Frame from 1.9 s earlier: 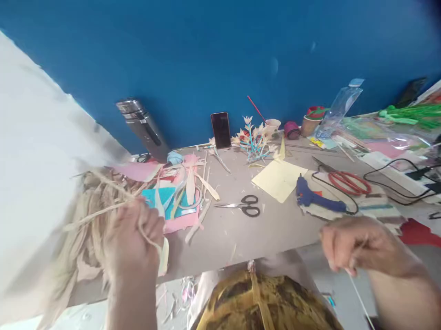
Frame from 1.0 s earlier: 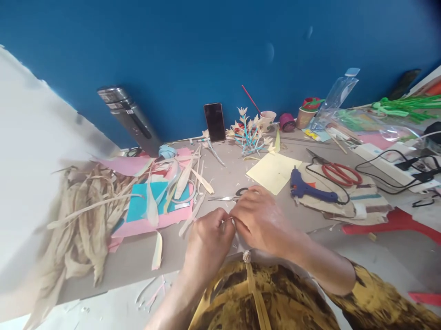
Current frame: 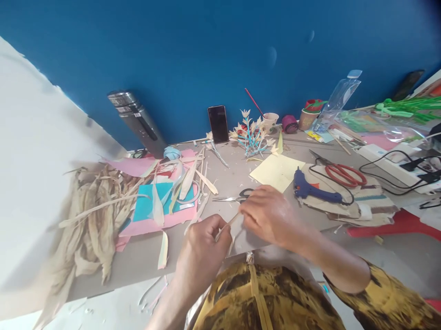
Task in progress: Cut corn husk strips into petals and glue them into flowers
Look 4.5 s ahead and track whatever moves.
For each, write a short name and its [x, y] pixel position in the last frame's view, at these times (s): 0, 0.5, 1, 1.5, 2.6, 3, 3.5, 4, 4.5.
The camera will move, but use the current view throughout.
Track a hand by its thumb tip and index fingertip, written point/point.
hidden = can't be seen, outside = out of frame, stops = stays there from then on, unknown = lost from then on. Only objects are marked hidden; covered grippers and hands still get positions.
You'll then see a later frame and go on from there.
wide corn husk strip: [226, 227] [234, 229] [232, 218] [235, 204] [231, 211] [237, 204] [241, 215] [234, 216] [221, 254]
left hand: [224, 227]/[220, 243] [227, 228]/[225, 243] [232, 222]/[231, 236] [232, 209]/[228, 224] [234, 205]/[233, 218] [231, 211]/[233, 220] [225, 223]/[232, 224] [232, 219]/[236, 219] [235, 220]/[229, 235]
right hand: [249, 211]/[251, 219] [242, 217]/[241, 225] [237, 218]/[242, 226] [239, 208]/[236, 205] [239, 207]/[237, 206] [242, 209]/[237, 190] [244, 219]/[243, 197] [247, 214]/[242, 216] [271, 186]/[261, 174]

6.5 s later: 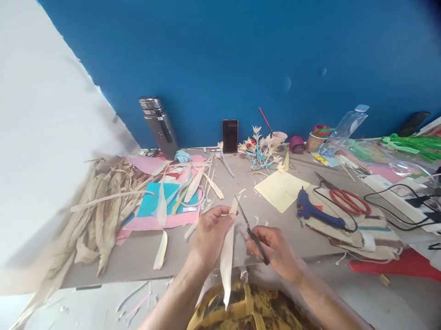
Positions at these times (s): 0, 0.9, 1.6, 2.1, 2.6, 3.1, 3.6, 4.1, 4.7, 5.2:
black-handled scissors: [252, 233] [257, 231] [272, 197] [258, 226] [257, 223] [256, 203] [260, 186] [265, 191] [268, 199] [254, 211]
wide corn husk strip: [227, 252] [231, 259] [236, 246] [224, 243] [226, 232] [223, 235] stops
small corn husk petal: hidden hidden hidden hidden [240, 208] [225, 185] [240, 200] [244, 207] [239, 206] [233, 203]
left hand: [236, 215]/[235, 217] [240, 216]/[238, 219] [247, 223]/[241, 235] [237, 216]/[232, 227] [231, 210]/[229, 201] [229, 181]/[227, 185] [242, 197]/[238, 200] [246, 203]/[247, 201] [245, 209]/[236, 210] [236, 201]/[230, 206]
right hand: [244, 242]/[258, 252] [252, 237]/[251, 254] [254, 209]/[256, 204] [254, 245]/[265, 243] [252, 241]/[273, 245] [255, 212]/[266, 220] [239, 202]/[244, 198] [244, 207]/[249, 210] [247, 215]/[250, 209] [246, 231]/[247, 235]

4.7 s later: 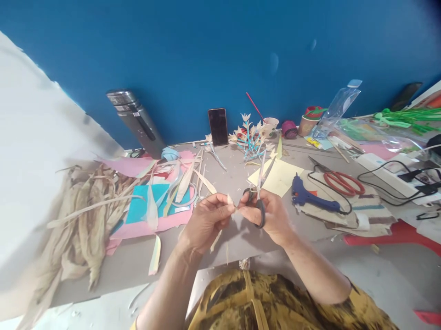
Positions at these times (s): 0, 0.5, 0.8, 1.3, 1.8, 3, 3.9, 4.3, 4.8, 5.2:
black-handled scissors: [258, 195] [245, 213] [244, 225] [241, 224] [239, 225] [239, 229] [260, 196] [259, 198] [251, 200] [244, 203]
small corn husk petal: [231, 203] [224, 201] [222, 200] [220, 197] [219, 197] [219, 203] [237, 204] [235, 207] [232, 215] [230, 219]
left hand: [237, 207]/[228, 208] [226, 200]/[220, 205] [224, 197]/[219, 205] [222, 195]/[216, 203] [219, 194]/[215, 205] [222, 204]/[216, 209] [233, 205]/[233, 211] [224, 206]/[223, 206] [228, 210]/[232, 204] [228, 217]/[225, 222]
right hand: [240, 211]/[243, 205] [238, 230]/[242, 231] [238, 246]/[248, 247] [235, 247]/[246, 248] [235, 240]/[245, 248] [236, 249]/[249, 254] [239, 207]/[243, 203] [238, 211]/[242, 207] [238, 216]/[238, 216] [230, 220]/[234, 224]

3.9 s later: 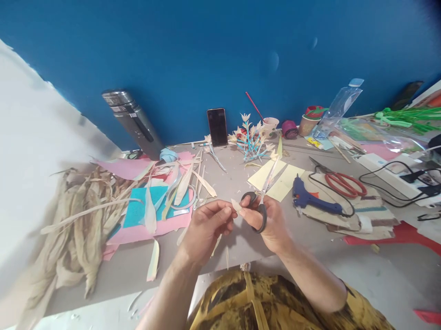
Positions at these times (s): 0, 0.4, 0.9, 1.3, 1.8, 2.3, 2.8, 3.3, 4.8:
black-handled scissors: [261, 199] [260, 202] [252, 204] [244, 207] [238, 238] [239, 239] [236, 238] [236, 237] [243, 236]
small corn husk petal: [237, 207] [235, 210] [233, 219] [230, 224] [218, 220] [220, 220] [215, 211] [215, 211] [222, 213]
left hand: [233, 209]/[233, 215] [224, 210]/[223, 210] [228, 214]/[232, 207] [228, 221]/[226, 226] [217, 222]/[215, 225] [216, 223]/[215, 225] [212, 213]/[209, 219] [211, 215]/[209, 218] [221, 216]/[218, 220]
right hand: [240, 210]/[243, 207] [239, 215]/[243, 211] [238, 221]/[239, 220] [230, 225]/[234, 228] [241, 261]/[246, 267] [238, 260]/[249, 267] [232, 263]/[238, 264] [229, 259]/[239, 265] [235, 263]/[247, 259]

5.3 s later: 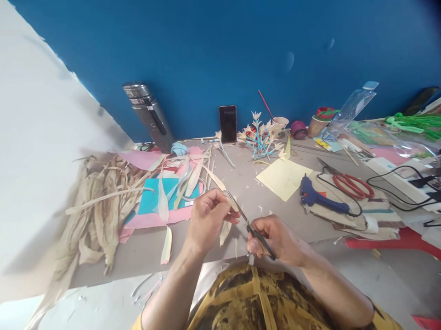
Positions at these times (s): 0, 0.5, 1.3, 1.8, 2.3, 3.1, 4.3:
black-handled scissors: [250, 227] [252, 228] [250, 229] [253, 220] [279, 207] [277, 222] [257, 236]
small corn husk petal: [231, 202] [234, 204] [233, 205] [249, 209] [250, 209] [247, 218] [248, 220]
left hand: [231, 207]/[227, 209] [234, 208]/[230, 211] [232, 207]/[229, 210] [251, 212]/[247, 215] [249, 214]/[247, 220] [249, 222]/[247, 224] [248, 213]/[245, 224]
right hand: [244, 249]/[257, 250] [247, 251]/[257, 254] [245, 246]/[258, 256] [251, 234]/[254, 247] [254, 214]/[259, 208] [259, 240]/[261, 233] [245, 250]/[258, 261]

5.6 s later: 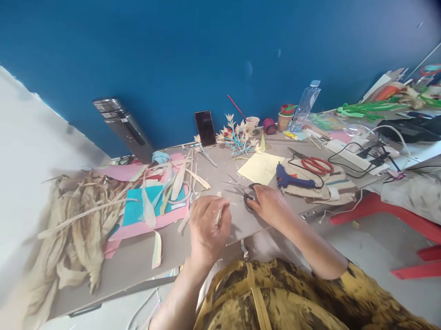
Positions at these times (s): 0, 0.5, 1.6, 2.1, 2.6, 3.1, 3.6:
black-handled scissors: [244, 192] [242, 194] [239, 194] [239, 194] [239, 194] [239, 194] [236, 195]
small corn husk petal: [219, 216] [230, 199] [237, 208] [246, 210] [238, 201] [226, 204] [220, 201]
left hand: [224, 208]/[231, 206] [222, 200]/[229, 200] [235, 205]/[238, 209] [228, 207]/[224, 220] unknown
right hand: [251, 201]/[254, 197] [249, 201]/[252, 197] [243, 210]/[248, 216] [250, 212]/[257, 216] [242, 206]/[243, 212] [231, 209]/[232, 214] [244, 196]/[243, 196]

